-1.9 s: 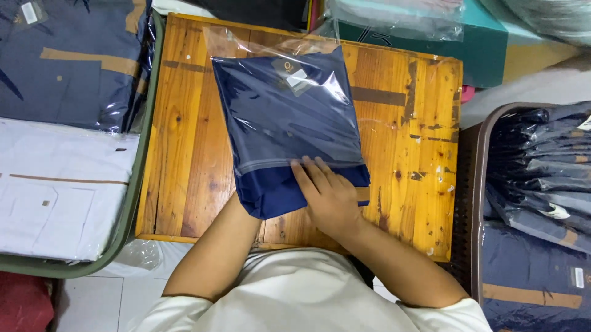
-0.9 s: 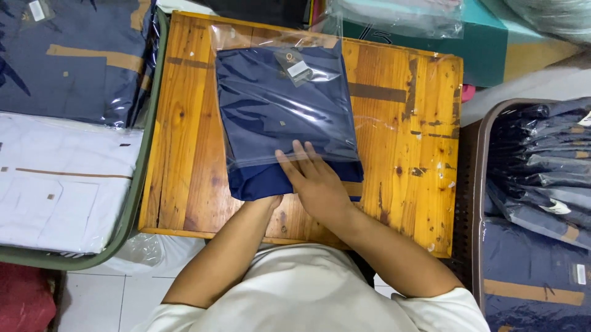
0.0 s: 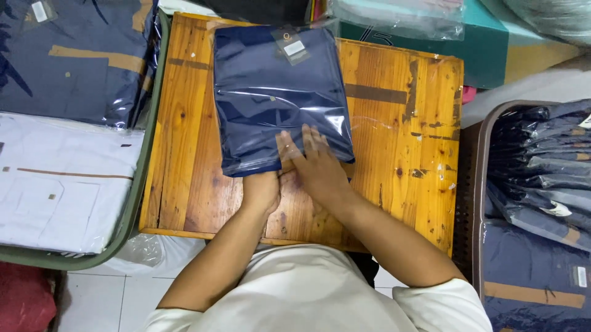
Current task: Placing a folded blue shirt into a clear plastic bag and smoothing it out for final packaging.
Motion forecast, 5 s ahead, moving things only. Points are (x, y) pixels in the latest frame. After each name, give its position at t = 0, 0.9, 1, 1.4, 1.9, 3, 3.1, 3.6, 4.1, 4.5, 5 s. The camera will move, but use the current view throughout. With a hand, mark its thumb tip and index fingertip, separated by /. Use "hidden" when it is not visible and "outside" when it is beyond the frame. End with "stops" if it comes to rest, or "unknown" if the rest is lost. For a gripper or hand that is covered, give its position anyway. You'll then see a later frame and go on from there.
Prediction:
folded navy blue shirt: (282, 97) (280, 93) (282, 92) (278, 86) stops
left hand: (281, 150)/(281, 147) (261, 168)/(269, 155) (258, 169)/(268, 158) (258, 177)/(268, 163) (305, 156)/(313, 145) (336, 140)/(332, 143) (332, 139)/(326, 145) (333, 186)/(328, 147) (344, 131)/(349, 100) (343, 110)/(324, 83) (342, 88)/(317, 60)
right hand: (298, 161)/(285, 135) (274, 174)/(282, 134) (275, 172)/(279, 134) (266, 163)/(267, 126) (298, 185)/(312, 149) (342, 165)/(345, 161) (340, 167)/(343, 163) (344, 160)/(346, 161) (340, 163)/(346, 167) (341, 168)/(348, 170) (350, 164)/(352, 177)

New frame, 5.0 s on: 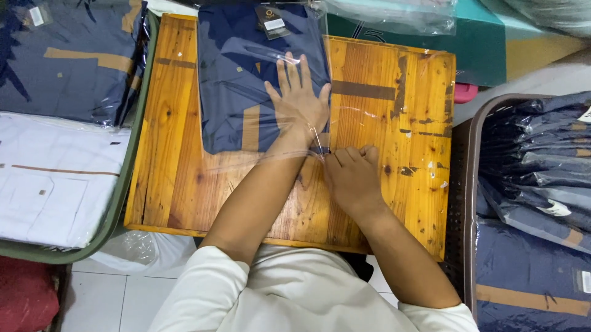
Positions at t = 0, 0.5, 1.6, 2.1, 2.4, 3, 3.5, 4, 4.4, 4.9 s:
clear plastic bag: (265, 81) (263, 89) (267, 94) (267, 91) (266, 92) (269, 91) (270, 82) stops
left hand: (327, 83)/(301, 56) (318, 84)/(320, 52) (332, 78)/(345, 41) (336, 81)/(344, 43) (337, 79)/(337, 43) (339, 68)/(344, 44) (333, 55)/(339, 33) (335, 52)/(339, 31) (332, 53)/(339, 31) (336, 55)/(340, 38)
right hand: (332, 159)/(335, 172) (305, 177)/(313, 182) (360, 60)/(353, 57) (354, 48)/(349, 55) (352, 52)/(346, 54) (358, 56)/(351, 56) (310, 145)/(318, 168) (310, 162)/(330, 184) (313, 155)/(318, 175) (312, 158)/(319, 174)

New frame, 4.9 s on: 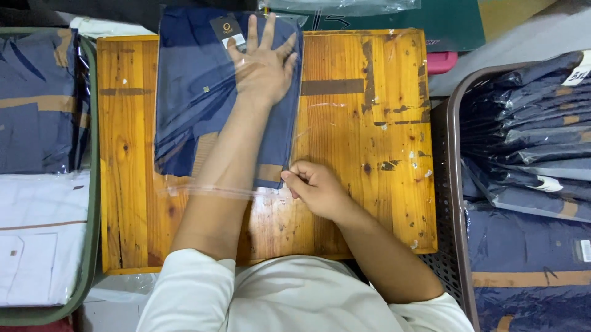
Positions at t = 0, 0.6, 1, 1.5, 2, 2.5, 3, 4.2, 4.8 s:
folded navy blue shirt: (228, 97) (228, 97) (228, 101) (230, 103) (231, 103) (231, 101) (224, 130) (240, 105) (247, 104)
clear plastic bag: (228, 101) (228, 100) (228, 105) (230, 107) (231, 107) (231, 107) (223, 135) (241, 111) (248, 110)
left hand: (293, 54)/(295, 33) (284, 63)/(291, 31) (287, 68)/(296, 42) (285, 74)/(295, 45) (299, 72)/(294, 61) (292, 62)/(290, 51) (282, 107)/(281, 71) (231, 148)/(229, 128) (240, 126)/(210, 82)
right hand: (283, 174)/(294, 190) (290, 170)/(298, 185) (281, 181)/(292, 195) (287, 182)/(294, 197) (285, 180)/(296, 197) (285, 181)/(295, 197) (282, 206)/(296, 215) (297, 9)/(316, 32) (312, 9)/(316, 1)

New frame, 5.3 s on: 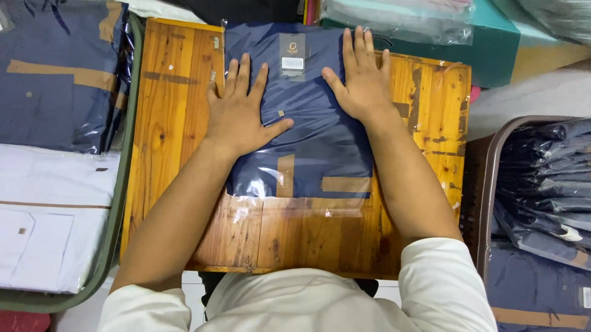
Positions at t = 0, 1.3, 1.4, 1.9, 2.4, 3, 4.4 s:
folded navy blue shirt: (299, 113) (298, 113) (298, 111) (288, 128) (309, 137) (367, 121) (317, 130)
clear plastic bag: (299, 119) (298, 119) (298, 117) (288, 133) (312, 143) (372, 125) (322, 133)
left hand: (293, 120)/(264, 63) (243, 168)/(229, 153) (240, 173)/(227, 157) (242, 164)/(250, 147) (346, 138)/(339, 124) (379, 96)/(363, 95) (234, 116)/(226, 116)
right hand: (325, 69)/(346, 31) (365, 165)/(375, 146) (373, 171)/(378, 151) (308, 188)/(335, 144) (386, 160)/(318, 144) (440, 131)/(390, 113) (387, 168)/(400, 151)

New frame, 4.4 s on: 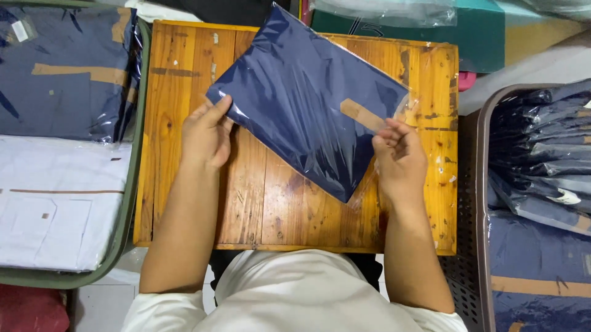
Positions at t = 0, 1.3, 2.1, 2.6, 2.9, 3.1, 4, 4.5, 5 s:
folded navy blue shirt: (309, 103) (303, 102) (299, 100) (297, 98) (297, 98) (295, 98) (287, 103) (293, 90) (293, 83)
clear plastic bag: (314, 106) (307, 106) (304, 103) (303, 100) (304, 101) (302, 101) (289, 109) (292, 97) (291, 91)
left hand: (232, 92)/(225, 94) (231, 112)/(190, 85) (293, 107)/(279, 66) (307, 112)/(297, 69) (352, 168)/(355, 116) (350, 171)/(350, 145) (323, 179)/(320, 169) (255, 150)/(234, 127) (268, 193)/(241, 156)
right hand: (379, 138)/(390, 121) (295, 166)/(294, 137) (301, 158)/(314, 109) (298, 159)/(311, 110) (391, 127)/(396, 115) (373, 161)/(373, 147) (280, 166)/(261, 149) (245, 134)/(246, 101) (244, 135)/(239, 106)

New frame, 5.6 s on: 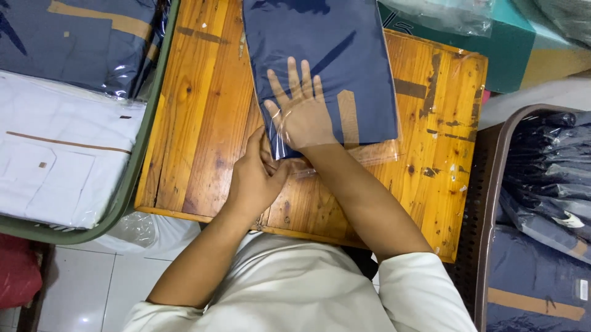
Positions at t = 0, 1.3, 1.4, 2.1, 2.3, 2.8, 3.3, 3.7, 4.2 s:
folded navy blue shirt: (323, 65) (323, 69) (322, 68) (323, 75) (324, 82) stops
clear plastic bag: (324, 71) (326, 76) (326, 74) (325, 80) (325, 87) (321, 92) stops
left hand: (288, 165)/(263, 126) (297, 164)/(296, 139) (299, 150)/(308, 134) (302, 170)/(318, 125) (289, 178)/(305, 141) (248, 173)/(247, 138) (247, 182)/(252, 156) stops
right hand: (267, 103)/(270, 70) (304, 183)/(298, 155) (340, 169)/(335, 160) (359, 186)/(368, 135) (379, 184)/(379, 152) (281, 178)/(276, 173) (250, 176)/(250, 168) (255, 174)/(257, 171) (258, 184)/(264, 184)

